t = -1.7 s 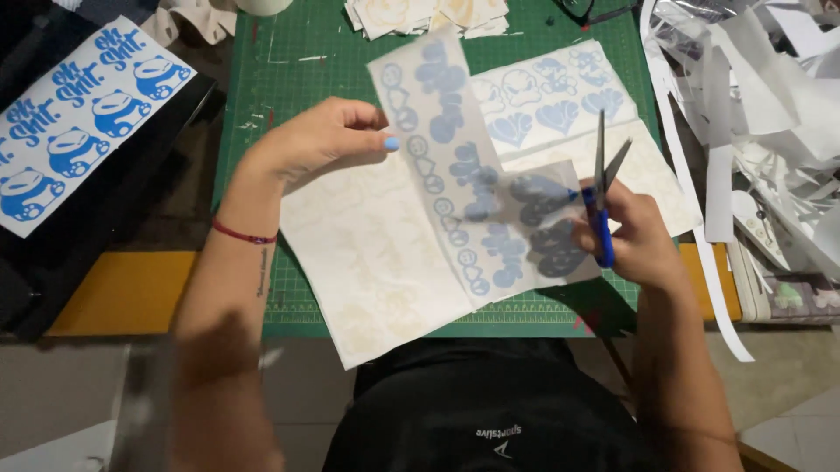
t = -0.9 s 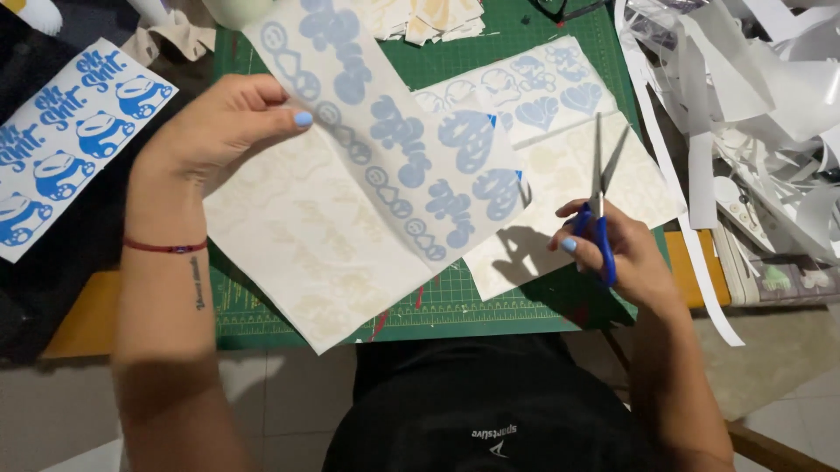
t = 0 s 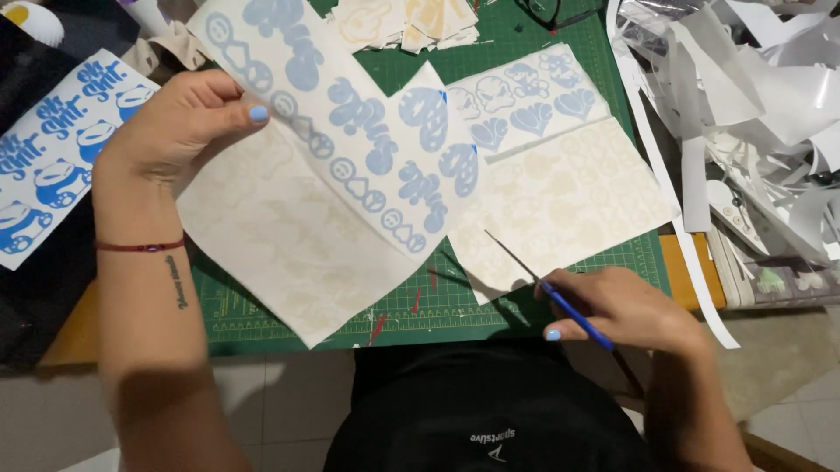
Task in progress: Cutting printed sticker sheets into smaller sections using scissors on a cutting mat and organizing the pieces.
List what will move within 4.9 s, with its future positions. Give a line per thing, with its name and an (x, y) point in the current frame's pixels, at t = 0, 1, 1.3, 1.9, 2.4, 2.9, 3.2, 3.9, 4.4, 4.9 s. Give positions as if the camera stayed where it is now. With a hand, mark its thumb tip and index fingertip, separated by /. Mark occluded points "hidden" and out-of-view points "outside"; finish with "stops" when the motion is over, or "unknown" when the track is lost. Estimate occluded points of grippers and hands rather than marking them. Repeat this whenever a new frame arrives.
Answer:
blue-handled scissors: (543, 283) (513, 269) (509, 252) (512, 252) (513, 252) (516, 248) (510, 246) (511, 238) (511, 244) (499, 253)
sticker sheet with blue smile lettering and cream designs: (328, 184) (320, 182) (322, 179) (323, 179) (324, 179) (326, 177) (337, 185) (340, 184) (348, 189) (341, 191)
left hand: (269, 113)/(269, 115) (247, 109)/(255, 105) (254, 113)/(261, 110) (259, 109)/(220, 121) (260, 108)/(246, 117) (261, 110)/(253, 114) (276, 119)/(280, 120) (279, 114)/(263, 126) (292, 125)/(281, 135) (294, 128)/(288, 146)
right hand: (545, 334)/(544, 300) (515, 312)/(510, 283) (509, 299)/(499, 266) (510, 301)/(500, 263) (511, 303)/(512, 279) (509, 292)/(525, 285) (502, 290)/(508, 276) (501, 281)/(516, 275) (501, 282)/(499, 267) (502, 294)/(497, 272)

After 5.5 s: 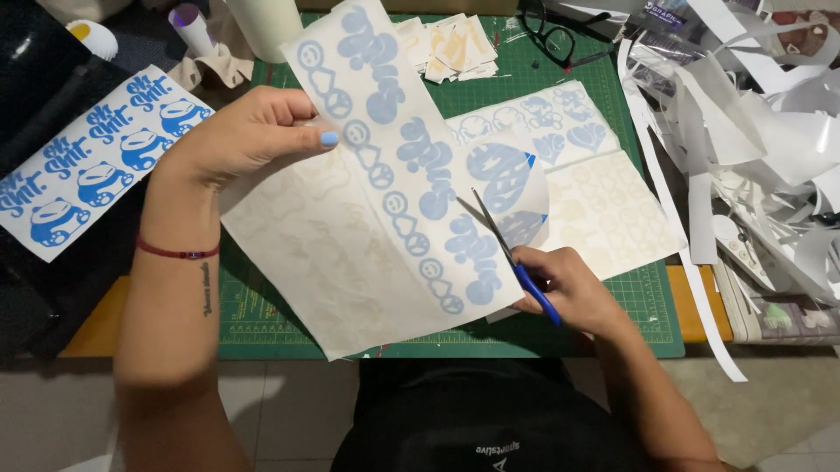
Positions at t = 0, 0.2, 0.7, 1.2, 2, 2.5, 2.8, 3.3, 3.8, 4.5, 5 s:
blue-handled scissors: (513, 260) (515, 258) (517, 252) (514, 216) (502, 211) (486, 231) (484, 236) (481, 243) (504, 233) (594, 184) (591, 154)
sticker sheet with blue smile lettering and cream designs: (375, 201) (377, 201) (390, 204) (401, 207) (401, 217) (385, 223) (378, 224) (355, 236) (336, 261) stops
sticker piece with two blue hearts: hidden hidden hidden hidden hidden (474, 190) (473, 185) (468, 203) (465, 206) (483, 197) (517, 170)
left hand: (337, 140)/(336, 152) (337, 138)/(331, 155) (345, 158)/(346, 154) (357, 158)/(358, 159) (375, 174)/(372, 174) (353, 179)/(344, 179) (352, 181)/(346, 180) (333, 191)/(330, 189) (317, 172)/(299, 159) (481, 256)/(477, 216) (436, 180)/(436, 184)
right hand: (504, 302)/(508, 285) (503, 295)/(509, 288) (491, 290)/(490, 268) (498, 280)/(501, 261) (487, 271)/(488, 261) (473, 273)/(479, 264) (478, 270)/(482, 267) (477, 269)/(488, 263) (492, 258)/(510, 259) (582, 222)/(615, 180) (608, 165)/(622, 137)

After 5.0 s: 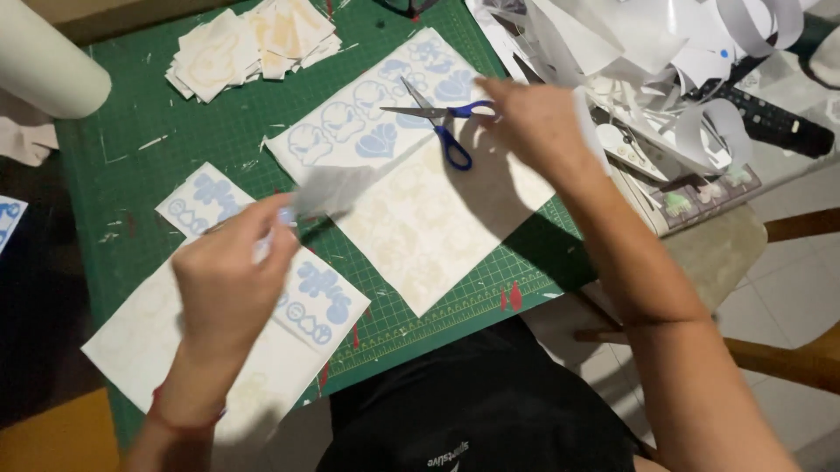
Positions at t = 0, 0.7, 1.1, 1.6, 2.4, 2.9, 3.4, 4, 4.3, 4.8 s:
blue-handled scissors: (444, 118) (423, 126) (423, 126) (423, 126) (452, 128) (419, 221) (355, 264) (361, 260) (361, 262) (367, 257)
sticker piece with two blue hearts: (331, 191) (310, 231) (317, 243) stops
translucent transfer tape sheet: hidden (602, 16) (578, 27) (331, 204) (269, 138) (237, 128) (260, 127) (263, 134) (260, 133) (270, 125)
left hand: (277, 214)/(281, 217) (262, 264)/(279, 232) (239, 277)/(235, 240) (335, 213)/(345, 212) (297, 183)/(287, 133) (219, 147)/(224, 121) (265, 167)/(268, 141) (263, 172)/(263, 144) (259, 173)/(262, 141) (280, 183)/(262, 142)
right hand: (477, 115)/(479, 81) outside/(627, 0) (615, 21)/(609, 8) (408, 220)/(396, 191) (486, 133)/(485, 125) (434, 263)/(419, 222) (357, 314)/(361, 274) (365, 307)/(375, 282) (366, 308)/(379, 288) (366, 294)/(387, 289)

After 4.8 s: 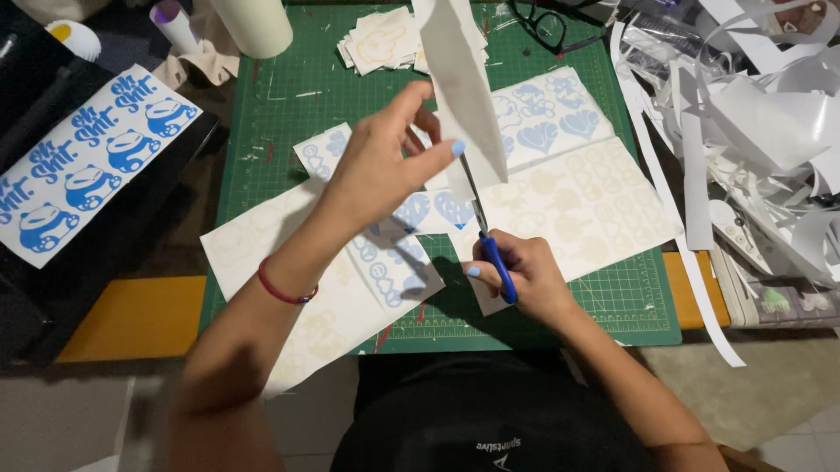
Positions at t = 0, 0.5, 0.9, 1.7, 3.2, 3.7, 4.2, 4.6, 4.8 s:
blue-handled scissors: (484, 233) (484, 232) (503, 245) (497, 243) (534, 179) (525, 256) (500, 244) stops
translucent transfer tape sheet: (465, 94) (457, 87) (435, 87) (458, 102) (453, 147) (426, 117) (436, 121) stops
left hand: (453, 143)/(448, 107) (443, 156)/(439, 100) (422, 138)/(424, 90) (424, 165)/(438, 121) (456, 179)/(456, 196) (430, 153)/(431, 175) (442, 155)/(435, 183) (436, 158)/(429, 181) (440, 155)/(427, 180)
right hand: (466, 267)/(481, 271) (472, 273)/(467, 274) (492, 277)/(483, 291) (487, 278)/(500, 302) (504, 210)/(509, 203) (514, 299)/(526, 299) (485, 283)/(494, 283) stops

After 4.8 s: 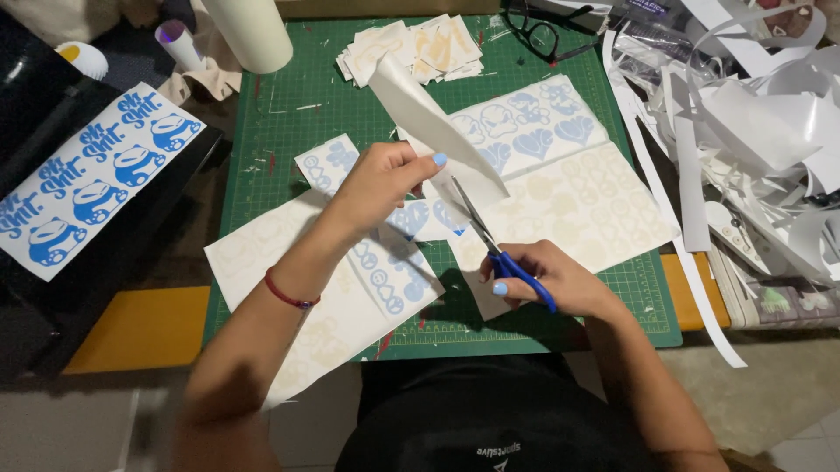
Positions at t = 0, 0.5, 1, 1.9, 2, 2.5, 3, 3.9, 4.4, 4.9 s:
blue-handled scissors: (496, 252) (495, 248) (496, 246) (483, 242) (484, 237) (481, 233) (482, 227) (489, 229) (605, 233) (599, 174)
translucent transfer tape sheet: (436, 131) (431, 135) (430, 136) (454, 154) (448, 152) (455, 139) (470, 135) (474, 140) (455, 140) (492, 158)
narrow translucent tape strip: hidden hidden hidden hidden hidden hidden hidden (450, 195) (422, 182) (460, 188)
left hand: (436, 165)/(424, 189) (435, 171)/(420, 196) (443, 187)/(444, 163) (459, 195)/(458, 184) (457, 197)/(457, 192) (451, 193)/(453, 154) (458, 190)/(453, 148) (444, 172)/(455, 149) (423, 141)/(439, 144) (469, 157)/(479, 160)
right hand: (486, 289)/(487, 290) (483, 287)/(487, 287) (484, 284)/(490, 284) (468, 274)/(471, 261) (466, 270)/(471, 257) (463, 264)/(467, 260) (464, 259)/(468, 261) (470, 256)/(480, 270) (579, 258)/(603, 252) (614, 156)/(634, 165)

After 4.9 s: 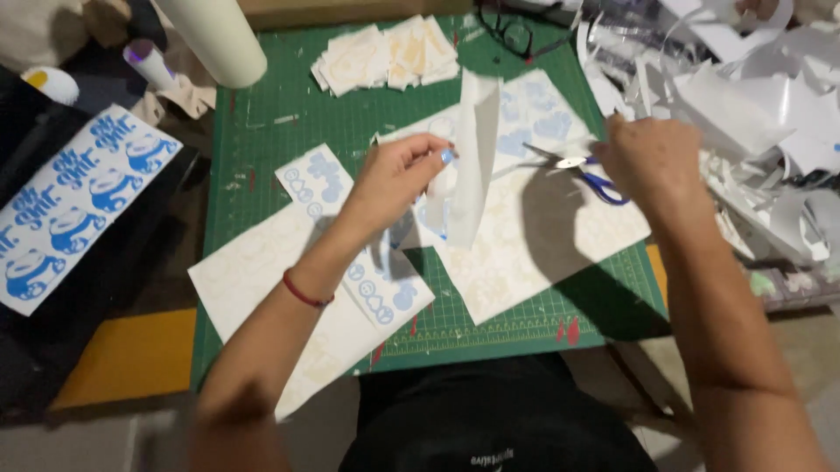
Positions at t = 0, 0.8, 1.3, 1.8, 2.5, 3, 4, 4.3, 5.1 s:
translucent transfer tape sheet: (470, 157) (646, 83) (736, 106) (824, 128) (743, 66) hidden hidden hidden hidden
narrow translucent tape strip: (440, 190) (385, 183) (388, 203) (380, 205) (378, 211) (380, 215) (405, 211) (412, 219) (411, 231)
left hand: (446, 157)/(457, 160) (374, 192)/(386, 171) (367, 210)/(378, 187) (359, 212)/(369, 205) (360, 209)/(366, 204) (364, 209)/(368, 204) (375, 207)/(392, 199) (381, 219)/(392, 206) (378, 234)/(383, 226)
right hand: (594, 147)/(615, 154) (613, 101)/(625, 88) (652, 79)/(663, 82) (696, 109)/(757, 65) (732, 83)/(771, 76) (690, 103)/(717, 62) (428, 214)/(432, 214) (437, 213)/(443, 221) (441, 221)/(446, 222)

